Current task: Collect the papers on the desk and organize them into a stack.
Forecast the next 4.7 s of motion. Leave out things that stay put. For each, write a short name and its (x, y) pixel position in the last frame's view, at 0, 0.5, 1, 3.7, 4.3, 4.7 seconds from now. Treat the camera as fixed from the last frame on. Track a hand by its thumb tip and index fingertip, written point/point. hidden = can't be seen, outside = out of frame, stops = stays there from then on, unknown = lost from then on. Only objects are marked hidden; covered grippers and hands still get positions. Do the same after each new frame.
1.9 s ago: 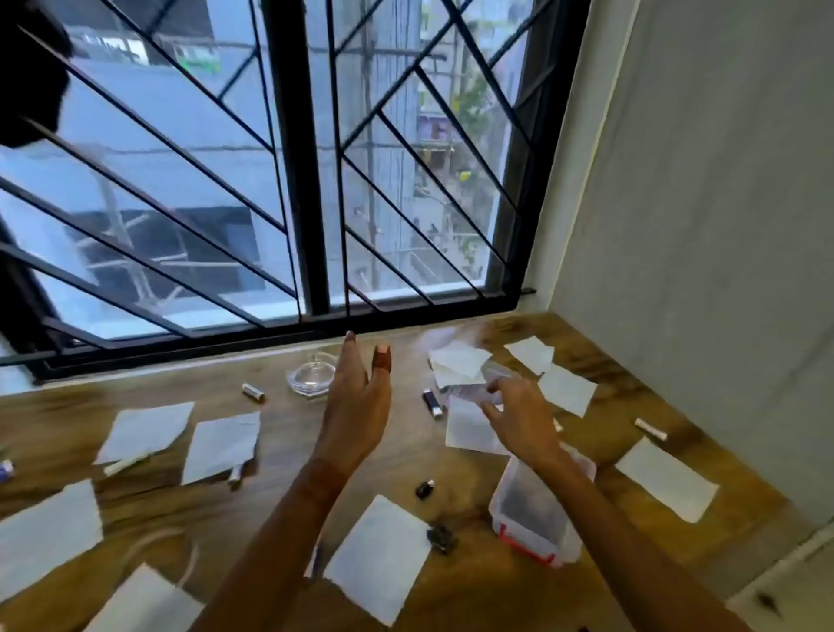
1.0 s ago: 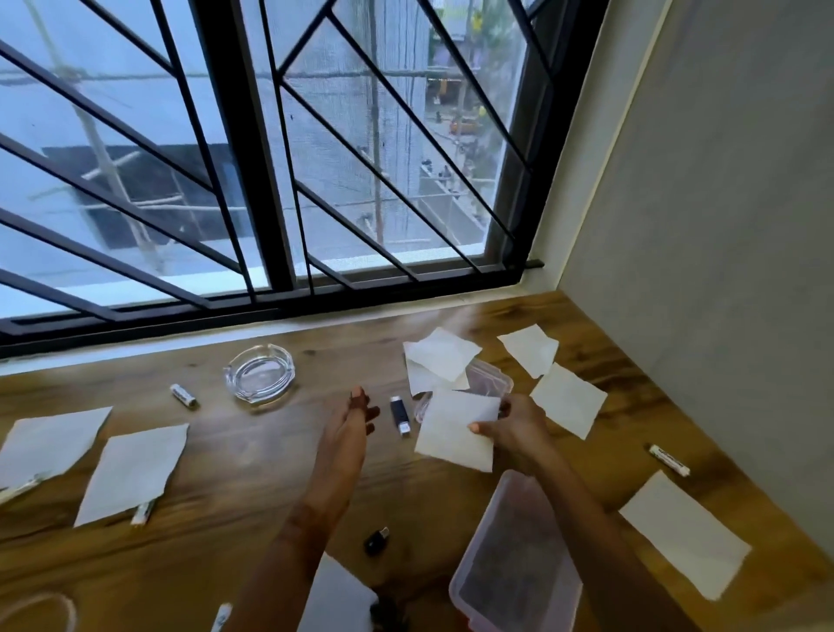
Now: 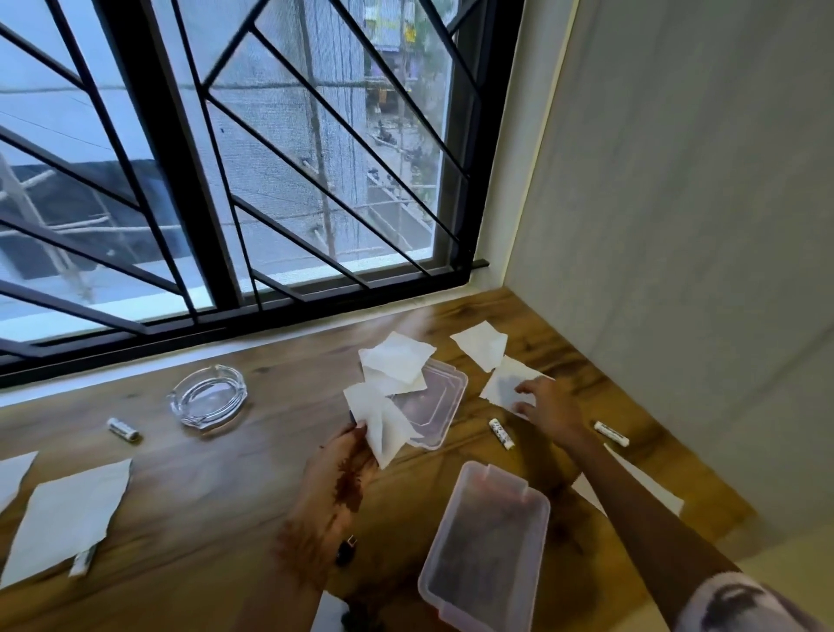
white paper stack, begun as one sheet: (379, 421) (375, 425) (371, 430) (335, 408) (350, 403) (364, 408)
white paper sheet: (512, 386) (521, 387) (479, 382) hidden hidden hidden
small white paper sheet: (480, 344) (480, 344) (480, 344) (480, 344) (470, 337) (417, 333)
right hand: (514, 401)/(516, 386) (518, 404)/(520, 399) (482, 372)/(480, 364) (424, 356)/(420, 353) (479, 346)/(481, 348) (421, 361)/(418, 356)

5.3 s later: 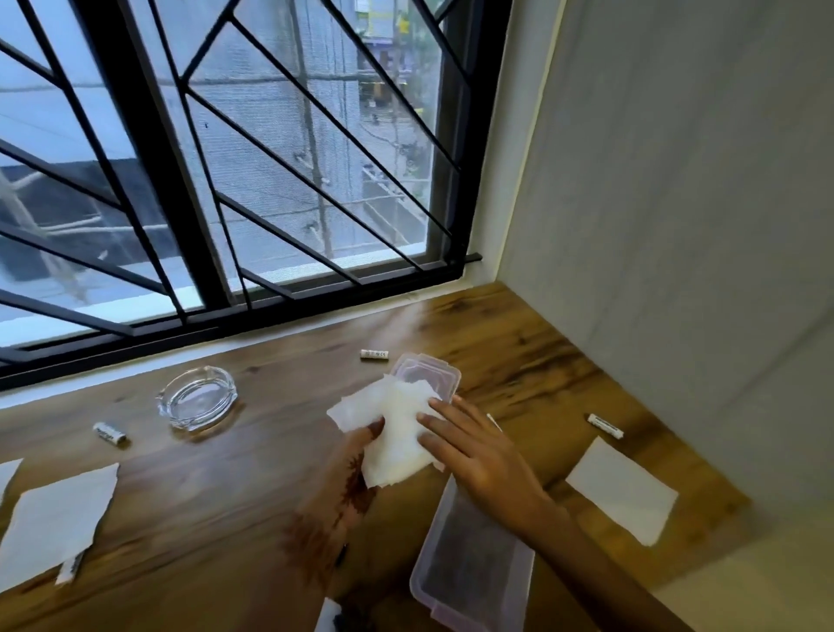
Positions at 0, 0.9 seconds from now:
white paper stack, begun as one sheet: (391, 427) (442, 429)
white paper sheet: (623, 489) (571, 423)
left hand: (385, 411)/(385, 428) (432, 421)/(443, 433)
right hand: (434, 448)/(420, 433) (574, 435)/(571, 429)

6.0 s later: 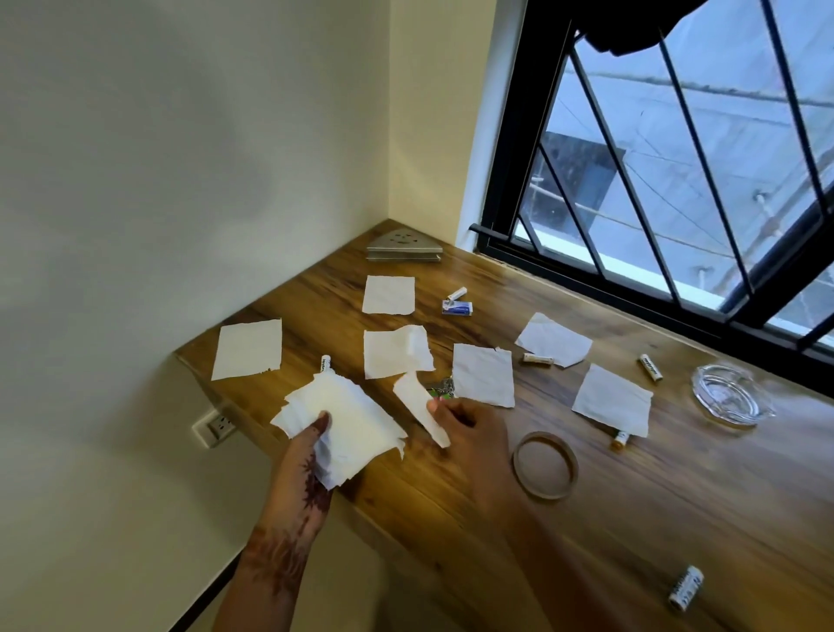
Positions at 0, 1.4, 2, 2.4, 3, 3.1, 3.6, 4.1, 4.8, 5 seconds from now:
white paper stack, begun as one sheet: (341, 425) (378, 385) (354, 362) (332, 360) (306, 350) (306, 354) (292, 333) (254, 340) (206, 350) (242, 331)
white paper sheet: (483, 374) (488, 365) (367, 348) hidden hidden hidden hidden hidden hidden hidden
white paper sheet: (397, 352) (397, 352) (397, 352) (397, 352) (400, 348) (371, 339) (290, 339) hidden hidden hidden
white paper sheet: (248, 348) (248, 348) (248, 348) (248, 348) (248, 348) (248, 348) (248, 348) (252, 342) (286, 303) (287, 283)
left hand: (334, 409)/(350, 419) (370, 368)/(378, 376) (349, 347)/(369, 362) (320, 343)/(327, 358) (296, 336)/(300, 336) (293, 338)/(301, 341) (256, 319)/(284, 331) unknown
right hand: (433, 403)/(433, 398) (490, 387)/(484, 383) (367, 340)/(365, 342) (375, 334)/(372, 326) (370, 351)/(367, 348) (367, 327)/(365, 324) (269, 362)/(262, 332) (265, 338)/(253, 331) (296, 279)/(295, 284) (279, 272)/(274, 275)

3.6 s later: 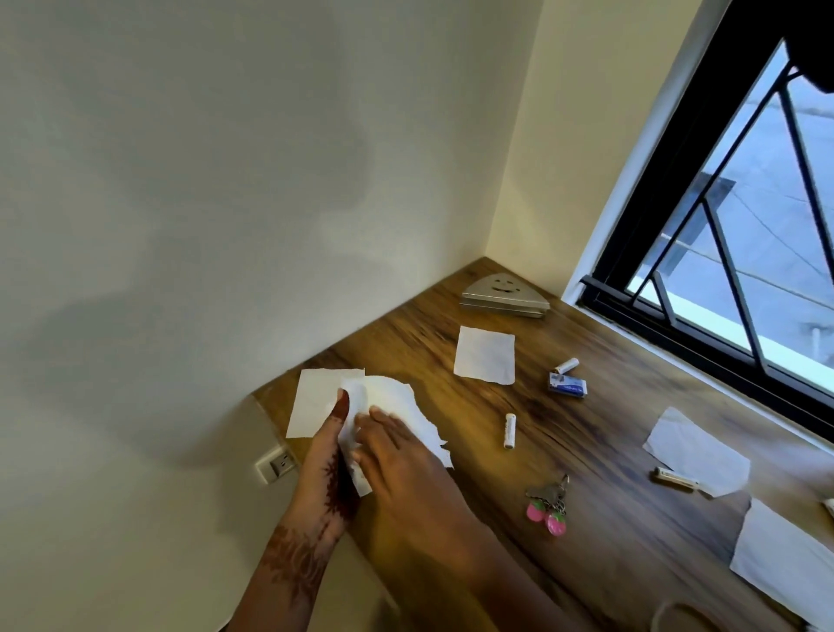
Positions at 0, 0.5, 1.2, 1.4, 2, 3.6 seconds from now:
white paper stack, begun as one sheet: (388, 420) (342, 416) (287, 411) (327, 396) (379, 377) (511, 397)
white paper sheet: (318, 399) (331, 394) (374, 356) (381, 340) hidden hidden
white paper sheet: (485, 354) (485, 354) (485, 354) (485, 354) (485, 354) (519, 398)
right hand: (358, 455)/(353, 410) (349, 402)/(336, 389) (393, 338)/(389, 343) (380, 336)/(373, 337) (421, 359)/(417, 344) (519, 403)/(496, 403)

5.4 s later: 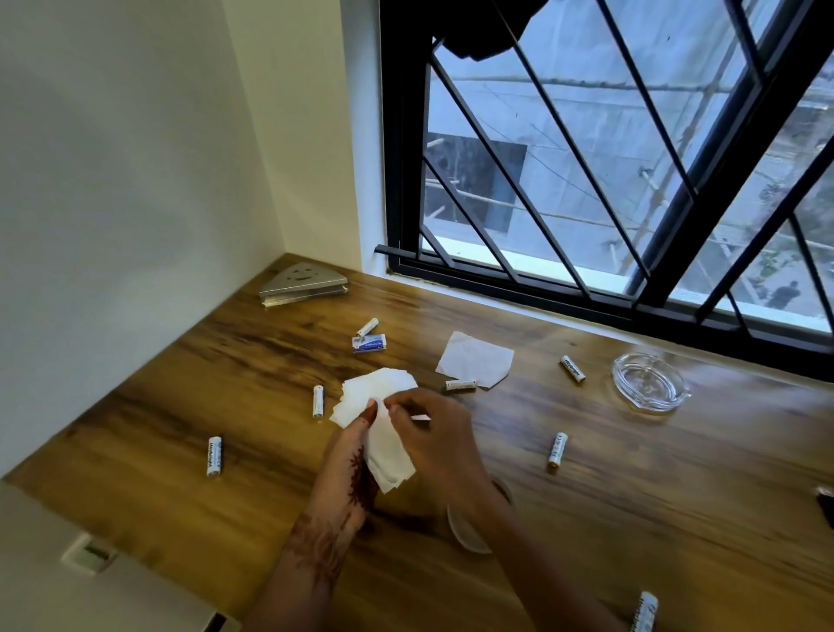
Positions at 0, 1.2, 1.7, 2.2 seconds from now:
white paper stack, begun as one sheet: (378, 420) (385, 414) (404, 411) (378, 412)
white paper sheet: (474, 360) (404, 335) (418, 406) hidden
left hand: (381, 396)/(399, 416) (371, 388)/(379, 390) unknown
right hand: (393, 403)/(386, 388) (419, 354)/(411, 351) (392, 434)/(388, 413) (402, 398)/(404, 378)

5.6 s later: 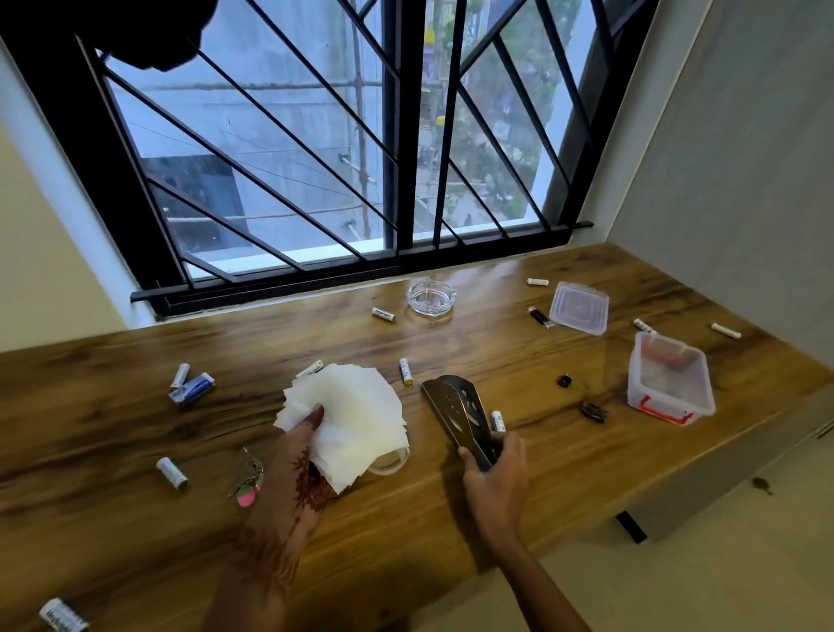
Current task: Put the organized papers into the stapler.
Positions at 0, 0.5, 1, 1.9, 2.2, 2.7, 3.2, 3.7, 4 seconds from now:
white paper stack, begun as one sheet: hidden (398, 398) (421, 389) (469, 350) (466, 377) (461, 396) (467, 405) (472, 400) (473, 398)
metal smiley-face napkin holder: (460, 417) (481, 428) (481, 428) (481, 428) (481, 428) (478, 412) (478, 415) (472, 405) (472, 404)
right hand: (460, 450)/(483, 435) (431, 376)/(450, 360) (446, 381)/(443, 362) (488, 387)/(485, 368) (479, 414)/(482, 390) (483, 434)/(484, 404) (484, 429)/(487, 418) (457, 437)/(486, 409) (477, 442)/(484, 415)

